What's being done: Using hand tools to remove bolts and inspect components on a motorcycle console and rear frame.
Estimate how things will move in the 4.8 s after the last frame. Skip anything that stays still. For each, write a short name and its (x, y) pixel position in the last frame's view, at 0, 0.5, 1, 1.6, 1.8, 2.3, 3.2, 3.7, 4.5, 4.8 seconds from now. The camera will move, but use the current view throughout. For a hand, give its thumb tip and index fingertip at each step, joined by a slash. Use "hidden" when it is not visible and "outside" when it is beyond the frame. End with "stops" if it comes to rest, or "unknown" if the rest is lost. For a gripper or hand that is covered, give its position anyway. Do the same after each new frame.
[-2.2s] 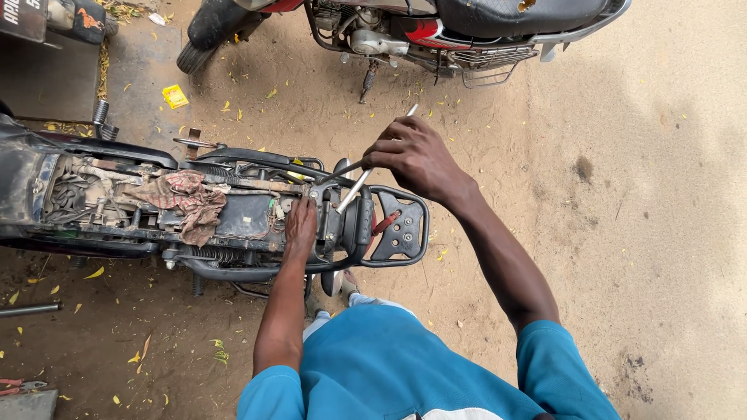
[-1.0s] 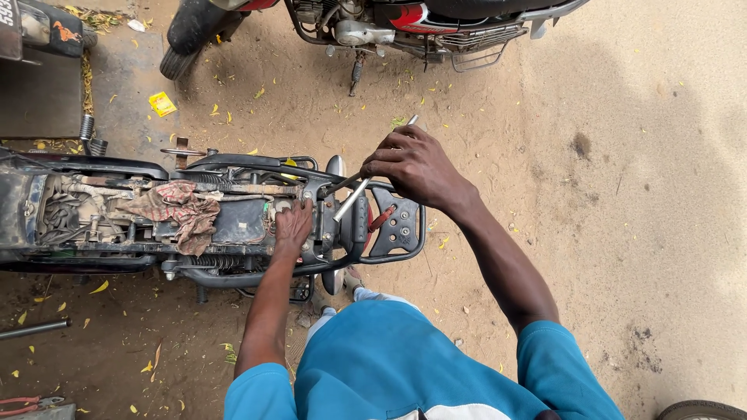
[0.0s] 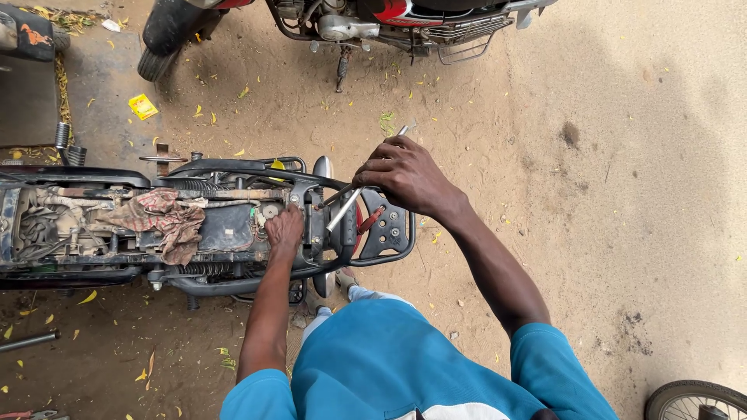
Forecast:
T-handle socket wrench: (350, 187) (351, 190) (351, 194) (353, 197) (354, 200) (363, 189) (343, 194) (318, 220) (299, 228) (285, 244)
left hand: (295, 211)/(290, 212) (295, 214)/(292, 214) (297, 214)/(292, 213) (302, 211)/(293, 206) (299, 208)/(295, 211) (295, 210)/(294, 210) (276, 215)/(280, 222) (298, 241)/(292, 228) (302, 231)/(300, 227) (306, 231)/(301, 228)
right hand: (371, 185)/(355, 180) (378, 186)/(356, 185) (378, 189)/(357, 189) (378, 198)/(360, 192) (380, 196)/(359, 193) (388, 180)/(376, 181) (367, 184)/(356, 183) (338, 209)/(317, 211) (317, 230)/(296, 222) (298, 243)/(273, 236)

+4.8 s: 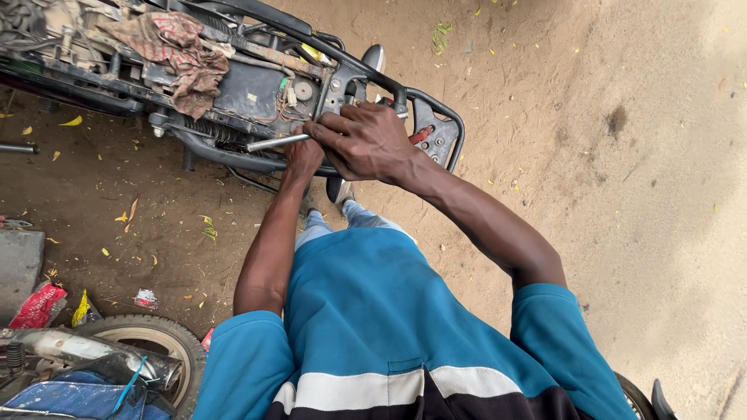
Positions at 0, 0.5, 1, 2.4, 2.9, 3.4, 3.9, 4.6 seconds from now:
T-handle socket wrench: (303, 136) (305, 136) (311, 116) (305, 126) (344, 136) (334, 142) (379, 108) (432, 92)
left hand: (324, 131)/(320, 126) (278, 110)/(291, 111) (316, 119)/(274, 124) (313, 129)/(289, 135) (346, 148)/(361, 164) (353, 147)/(357, 130) (372, 141)/(369, 145) (407, 101)/(402, 91)
right hand: (330, 143)/(306, 124) (319, 144)/(316, 125) (310, 128)/(329, 111) (312, 136)/(329, 98) (339, 150)/(338, 107) (347, 145)/(318, 117) (397, 114)/(376, 108) (440, 94)/(428, 72)

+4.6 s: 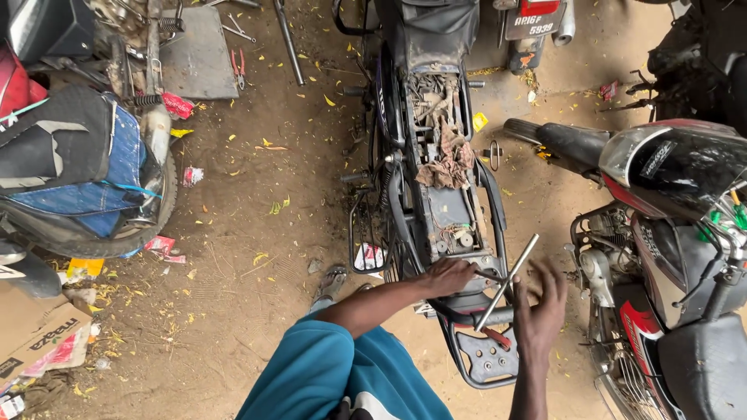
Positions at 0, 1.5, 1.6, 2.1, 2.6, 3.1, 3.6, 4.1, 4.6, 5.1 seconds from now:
T-handle socket wrench: (500, 281) (490, 267) stops
left hand: (472, 271)/(474, 265) (446, 258)/(453, 250) (443, 258)/(455, 247) (439, 255)/(452, 244) (438, 251)/(449, 239) (437, 249)/(452, 243) stops
right hand: (519, 281)/(527, 265) (496, 263)/(524, 251) (498, 265)/(522, 249) (505, 272)/(503, 270) (503, 266)/(526, 246) (520, 276)/(508, 277) (503, 260)/(528, 251) (505, 273)/(504, 262) (511, 282)/(496, 264) (508, 277)/(513, 266)

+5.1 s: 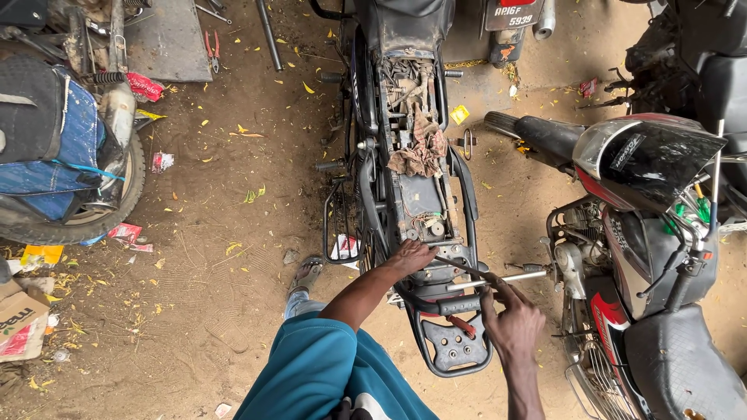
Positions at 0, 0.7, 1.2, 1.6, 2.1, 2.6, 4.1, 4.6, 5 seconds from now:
left hand: (420, 256)/(438, 248) (435, 256)/(426, 261) (422, 260)/(436, 254) (419, 259)/(436, 252) (418, 260)/(435, 254) stops
right hand: (488, 288)/(494, 277) (490, 284)/(485, 277) (486, 286)/(481, 283) (486, 289)/(483, 279) (487, 287)/(476, 277) (483, 288)/(490, 271) (484, 271)/(521, 263) (490, 277)/(493, 266) (479, 291)/(462, 286)

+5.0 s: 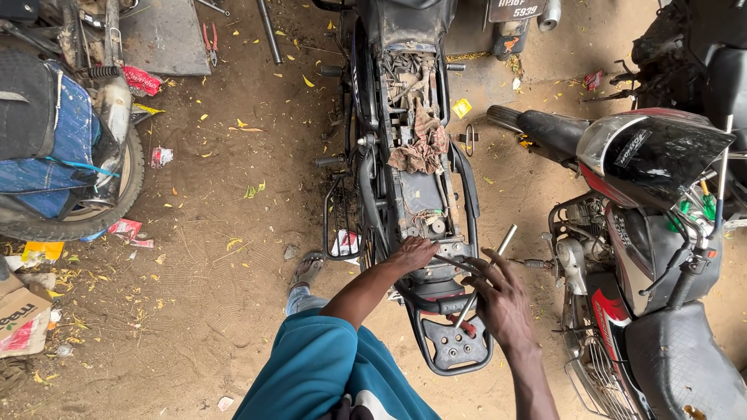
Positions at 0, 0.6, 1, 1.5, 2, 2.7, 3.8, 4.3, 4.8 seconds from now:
T-handle socket wrench: (472, 271) (471, 271) (466, 274) (506, 280) (515, 295) (515, 307) (510, 305) stops
left hand: (427, 250)/(434, 245) (425, 249)/(438, 240) (417, 254)/(431, 250) (427, 244)/(409, 258) (403, 226)/(403, 218) (407, 216)/(405, 209) (393, 245)/(391, 220) (389, 237)/(391, 231) (395, 235)/(397, 237)
right hand: (482, 286)/(465, 281) (482, 268)/(508, 244) (490, 294)/(469, 284) (532, 301)/(522, 296) (551, 335)/(544, 333) (534, 352)/(536, 348) (527, 353)/(530, 346) (527, 350)/(528, 341) (523, 347)/(524, 341)

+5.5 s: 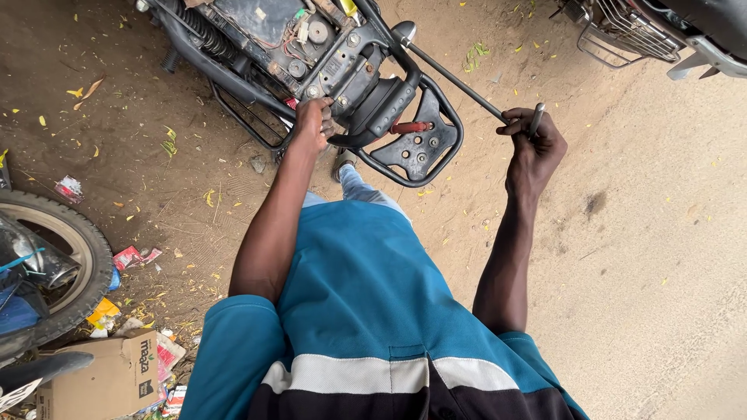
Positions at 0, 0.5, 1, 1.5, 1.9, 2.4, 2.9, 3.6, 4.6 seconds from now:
T-handle socket wrench: (469, 92) (466, 96) (465, 98) (466, 99) (459, 99) (429, 96) (425, 100) (458, 101) (504, 81)
left hand: (326, 102)/(330, 103) (287, 98)/(294, 93) (343, 95)/(342, 90) (340, 95)/(336, 87) (343, 99)/(341, 93) (314, 82)/(320, 72) (306, 74)/(319, 84) (347, 99)/(335, 93) (337, 121)/(331, 119)
right hand: (516, 128)/(508, 125) (512, 123)/(506, 118) (512, 126)/(505, 122) (515, 129)/(509, 124) (506, 126)/(498, 124) (474, 111)/(462, 107) (468, 115)/(457, 111) (508, 120)/(496, 116) (552, 117)/(550, 114)

